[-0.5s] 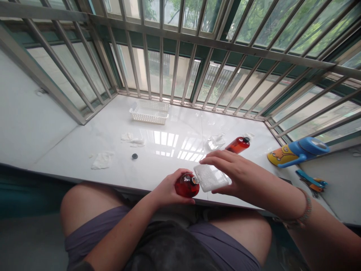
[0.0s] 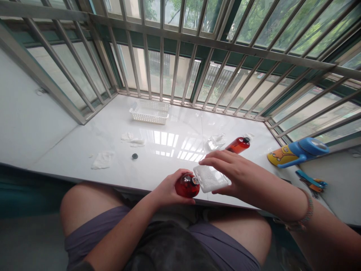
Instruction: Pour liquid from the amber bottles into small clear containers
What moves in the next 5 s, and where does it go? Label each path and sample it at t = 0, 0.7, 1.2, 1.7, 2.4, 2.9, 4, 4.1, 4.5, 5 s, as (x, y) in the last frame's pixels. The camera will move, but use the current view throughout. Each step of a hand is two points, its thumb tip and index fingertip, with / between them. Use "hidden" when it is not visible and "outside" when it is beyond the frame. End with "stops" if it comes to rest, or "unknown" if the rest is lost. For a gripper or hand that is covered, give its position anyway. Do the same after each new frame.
open amber bottle: (187, 185) (187, 185) (187, 186) (186, 184) (160, 157) (154, 153) stops
clear square container: (212, 178) (211, 179) (210, 179) (211, 175) (220, 171) (221, 171) stops
crumpled white tissue: (102, 160) (102, 160) (102, 160) (102, 160) (102, 160) (102, 160) (178, 174) (190, 177) (200, 174) (193, 155)
left hand: (195, 206)/(193, 175) (196, 206)/(193, 176) (196, 206)/(193, 175) (195, 204)/(191, 173) (171, 163)/(160, 148) (163, 161)/(150, 144) (176, 189)/(178, 185) (188, 194)/(191, 184) (200, 188)/(199, 177) (196, 169)/(194, 160)
right hand: (213, 189)/(199, 168) (213, 189)/(197, 168) (213, 189)/(196, 169) (212, 187)/(197, 163) (215, 175)/(226, 166) (218, 174)/(229, 166) stops

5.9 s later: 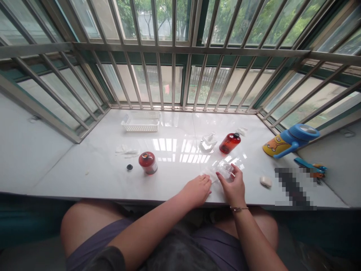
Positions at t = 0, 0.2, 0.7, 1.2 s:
clear square container: (225, 169) (224, 171) (221, 171) (213, 173)
crumpled white tissue: (208, 176) (196, 186) (103, 185) (93, 178)
left hand: (211, 192)/(212, 182) (195, 199)/(197, 190) (115, 187)/(114, 187) (127, 169)/(126, 162)
right hand: (218, 173)/(231, 164) (218, 173)/(231, 165) (216, 174)/(231, 166) (208, 178)/(219, 165)

